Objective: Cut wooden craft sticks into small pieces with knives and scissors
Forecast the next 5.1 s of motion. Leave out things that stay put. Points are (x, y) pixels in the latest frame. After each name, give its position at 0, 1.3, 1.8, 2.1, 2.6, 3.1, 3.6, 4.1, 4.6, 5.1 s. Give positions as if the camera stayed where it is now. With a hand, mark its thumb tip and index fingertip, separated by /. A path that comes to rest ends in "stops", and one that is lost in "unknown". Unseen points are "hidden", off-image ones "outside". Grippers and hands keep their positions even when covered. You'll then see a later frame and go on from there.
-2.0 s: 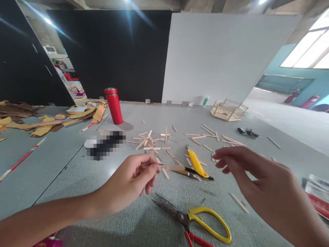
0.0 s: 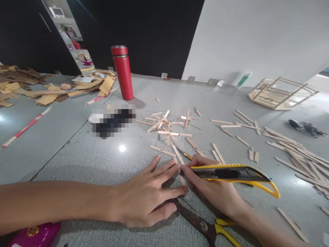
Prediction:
yellow utility knife: (234, 174) (227, 147) stops
slim gold craft knife: (188, 156) (188, 156) (209, 165) (210, 158) (195, 156) (193, 154) (200, 148) (235, 161) (222, 179) (220, 182)
wooden craft stick: (182, 180) (173, 172) (176, 179) (172, 173) (173, 173) (176, 174) (177, 175) (179, 179) stops
thin black pen-like tool: (228, 172) (228, 172) (234, 181) (240, 191) (240, 196) stops
left hand: (175, 209)/(189, 192) (160, 169)/(171, 173) (174, 205)/(180, 184) (171, 197)/(181, 183) (171, 193)/(181, 184) (171, 197)/(184, 181) (171, 196)/(186, 182) (175, 205)/(189, 186) (175, 205)/(191, 185) (180, 213)/(193, 184)
right hand: (182, 164)/(192, 177) (246, 139)/(227, 129) (205, 163)/(198, 166) (206, 153)/(198, 147) (196, 155)/(190, 151) (202, 156)/(191, 143) (205, 155)/(194, 148) (213, 151)/(223, 160) (193, 162)/(188, 169) (181, 163)/(191, 180)

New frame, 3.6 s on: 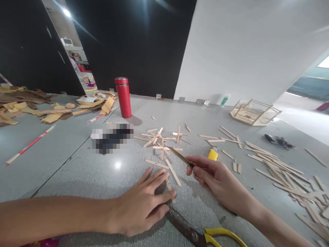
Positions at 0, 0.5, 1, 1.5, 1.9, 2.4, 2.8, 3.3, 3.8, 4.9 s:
slim gold craft knife: (185, 160) (210, 169) (202, 185) (202, 188) (201, 188) (200, 188) (198, 192) (197, 199) (198, 202) (200, 198)
wooden craft stick: (169, 187) (171, 189) (171, 189) (173, 189) (174, 190) stops
left hand: (164, 207)/(177, 193) (168, 215)/(180, 196) (167, 214)/(181, 195) (172, 222)/(183, 193) (166, 213)/(182, 195) (167, 219)/(184, 199) (169, 222)/(180, 200) (167, 222)/(180, 197) stops
right hand: (190, 166)/(182, 161) (196, 162)/(204, 170) (181, 173)/(178, 180) (172, 175)/(181, 190) (174, 173)/(182, 189) (175, 173)/(183, 190) (174, 175)/(184, 190) (173, 177)/(182, 192) (174, 179)/(183, 193) (174, 178)/(185, 193)

